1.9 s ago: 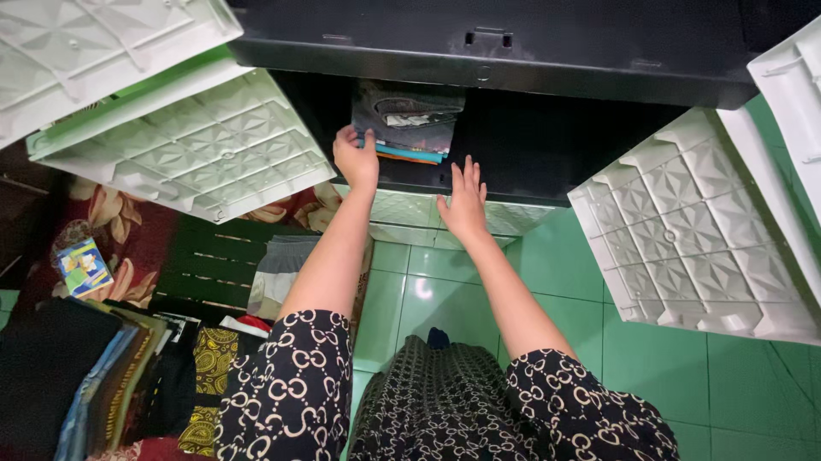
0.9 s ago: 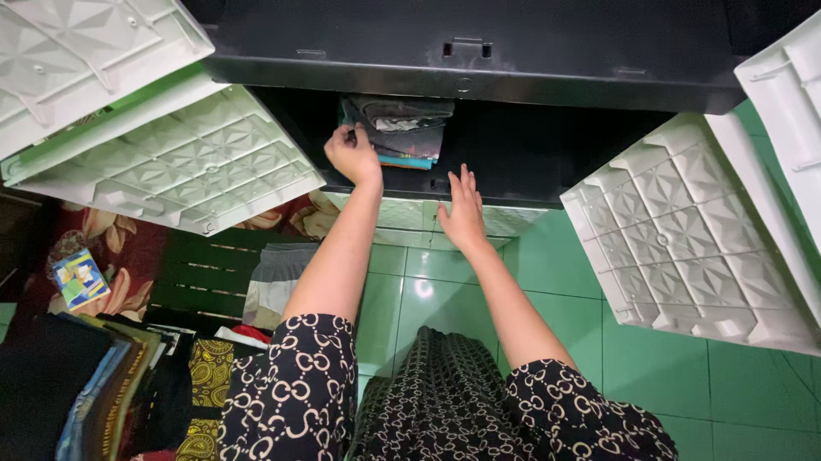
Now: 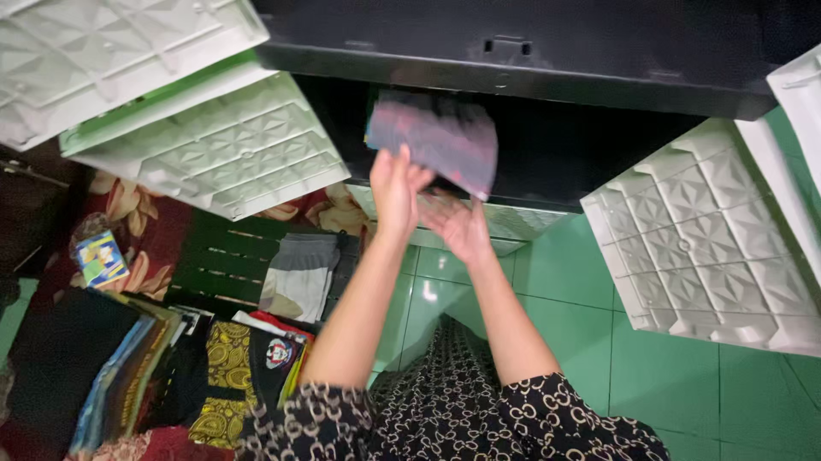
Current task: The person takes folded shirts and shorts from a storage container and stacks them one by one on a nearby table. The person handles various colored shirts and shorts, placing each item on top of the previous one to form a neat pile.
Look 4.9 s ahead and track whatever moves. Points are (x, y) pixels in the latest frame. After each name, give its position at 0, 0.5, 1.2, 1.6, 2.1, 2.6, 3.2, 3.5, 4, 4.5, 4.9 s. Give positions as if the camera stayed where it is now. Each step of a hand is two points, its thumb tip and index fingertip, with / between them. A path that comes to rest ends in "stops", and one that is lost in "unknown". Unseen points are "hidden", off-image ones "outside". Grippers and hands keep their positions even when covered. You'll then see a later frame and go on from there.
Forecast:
gray-maroon folded shorts: (434, 141) (346, 291) (272, 276) (279, 266) (287, 264) (297, 264) (303, 275) stops
black, white and yellow patterned shorts: hidden (444, 128) (444, 128) (444, 128) (444, 128) (444, 128) (444, 128) (444, 128) (444, 128) (444, 128) (434, 103)
left hand: (403, 149)/(403, 154) (342, 292)/(346, 285) (331, 309)/(319, 305) (337, 302)/(321, 309) (343, 308)/(312, 316) (356, 308)/(327, 314) (388, 346)/(373, 339) (387, 348)/(367, 330) (420, 301)/(396, 267) (433, 176)/(409, 156) (408, 124)/(385, 112)
right hand: (472, 191)/(436, 190) (441, 243)/(428, 232) (359, 244)/(354, 240) (342, 252)/(345, 243) (355, 261)/(356, 252) (362, 258)/(363, 242) (383, 326)/(397, 317) (404, 327)/(414, 311) (447, 275)/(457, 253) (481, 248)/(489, 225) (486, 236)/(491, 214)

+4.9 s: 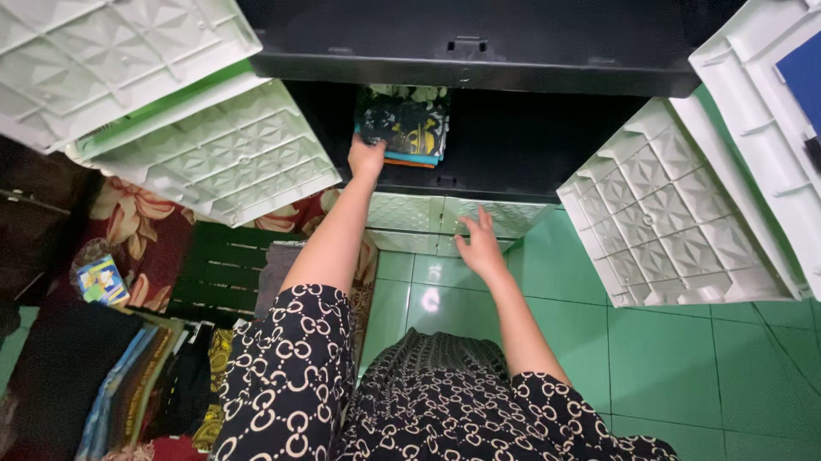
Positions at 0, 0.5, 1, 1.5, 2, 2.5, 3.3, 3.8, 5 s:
black, white and yellow patterned shorts: (404, 119) (404, 111) (394, 236) (332, 293) (321, 309) (293, 267) (300, 259) (302, 261) (294, 279)
left hand: (383, 139)/(362, 128) (387, 111)/(388, 118) (352, 221)/(366, 205) (318, 312)/(321, 302) (331, 351)/(303, 333) (306, 321)/(276, 322) (338, 334)/(319, 326) (339, 334)/(321, 328) (391, 293)/(373, 272)
right hand: (456, 239)/(460, 218) (452, 234)/(454, 216) (456, 218)/(415, 214) (391, 263)/(377, 257) (360, 297)/(358, 291) (323, 259)/(327, 246) (331, 283)/(351, 259) (333, 290)/(355, 267) (401, 272)/(411, 247)

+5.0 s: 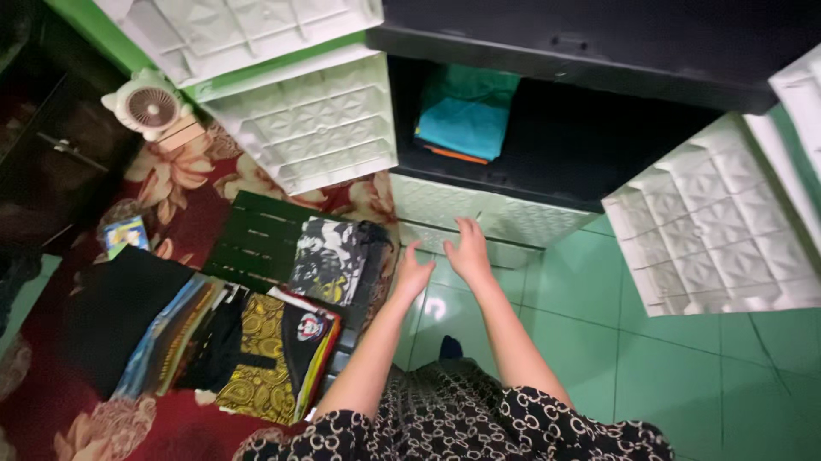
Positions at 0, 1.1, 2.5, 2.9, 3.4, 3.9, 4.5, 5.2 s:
turquoise folded shorts: (467, 115) (484, 107) (480, 100) (476, 99) (494, 125) (442, 249) (369, 275) (347, 244)
left hand: (434, 261)/(418, 240) (441, 125)/(424, 116) (457, 102)/(445, 101) (476, 114)/(465, 113) (479, 154)/(468, 140) (432, 273)/(422, 250) (372, 322)/(354, 304) (367, 289)/(339, 293)
right hand: (448, 241)/(460, 217) (509, 227)/(514, 212) (507, 223)/(508, 209) (504, 226)/(505, 212) (506, 212)/(487, 212) (503, 229)/(474, 225) (405, 255)/(399, 245) (367, 233)/(369, 221)

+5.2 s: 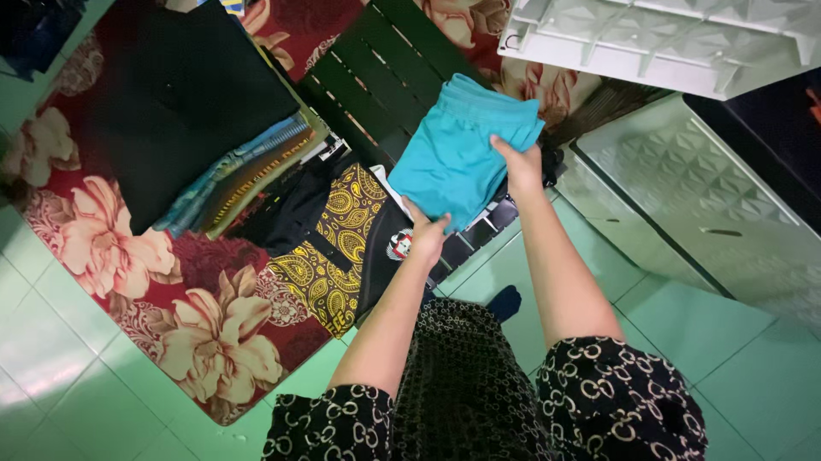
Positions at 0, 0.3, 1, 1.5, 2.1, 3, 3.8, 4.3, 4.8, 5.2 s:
turquoise folded shorts: (464, 151) (469, 149) (542, 168) stops
blue shorts with yellow chevrons: outside outside outside outside outside outside outside outside (802, 283) (626, 293)
left hand: (448, 219)/(406, 199) (438, 226)/(421, 186) (474, 275)/(447, 249) (488, 312)/(472, 262) (759, 223)/(785, 155) outside outside outside (706, 266)/(699, 219) (552, 311)/(544, 265)
right hand: (494, 141)/(503, 122) (507, 143)/(522, 130) (495, 213)/(530, 202) (514, 280)/(536, 261) (773, 224)/(820, 203) outside outside outside/(818, 133) outside (675, 249)/(665, 225)

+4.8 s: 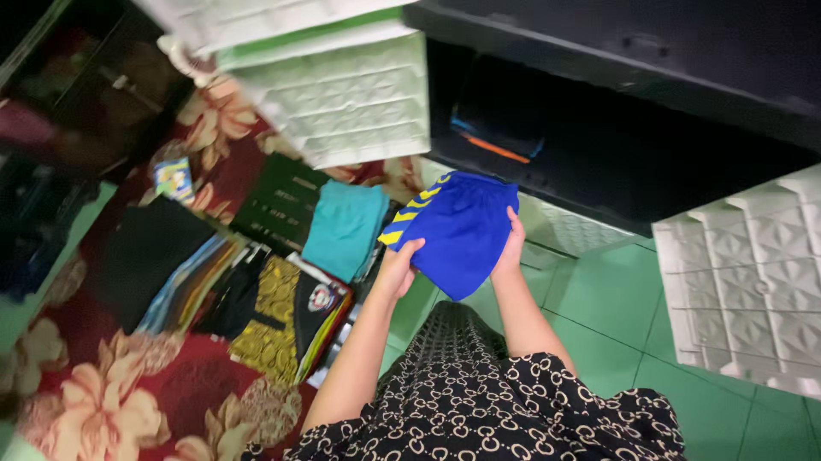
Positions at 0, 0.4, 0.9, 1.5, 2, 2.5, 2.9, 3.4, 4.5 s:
blue shorts with yellow chevrons: (455, 232) (393, 270) (349, 321) (359, 337) (366, 336) (370, 334) (387, 316) (343, 221) (348, 221)
left hand: (422, 241)/(420, 221) (361, 296)/(357, 275) (346, 362)/(338, 338) (354, 371)/(349, 345) (357, 371)/(352, 346) (363, 367)/(360, 344) (381, 351)/(376, 332) (340, 265)/(328, 260) (356, 274)/(353, 279)
right hand: (510, 205)/(490, 193) (435, 242)/(428, 231) (392, 289)/(378, 272) (401, 291)/(392, 279) (408, 293)/(398, 284) (414, 299)/(404, 283) (429, 269)/(422, 261) (377, 196)/(375, 186) (382, 210)/(395, 195)

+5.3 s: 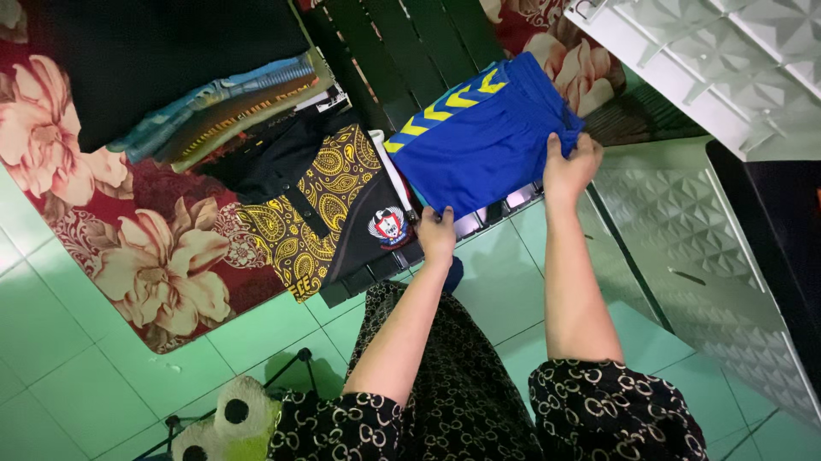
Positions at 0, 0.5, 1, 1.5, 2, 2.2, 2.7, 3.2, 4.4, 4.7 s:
blue shorts with yellow chevrons: (482, 138) (483, 138) (482, 137) (503, 126) stops
left hand: (450, 207)/(441, 214) (452, 201)/(444, 212) (441, 210)/(425, 205) (462, 279)/(438, 253) (495, 357)/(492, 317) (523, 397)/(524, 355) (668, 376)/(709, 331) outside outside outside
right hand: (552, 137)/(570, 138) (555, 132)/(563, 135) (558, 147)/(577, 143) (528, 253)/(545, 246) (531, 365)/(542, 352) (571, 407)/(585, 397) (711, 358)/(779, 356) outside (797, 268)/outside (797, 266)/outside

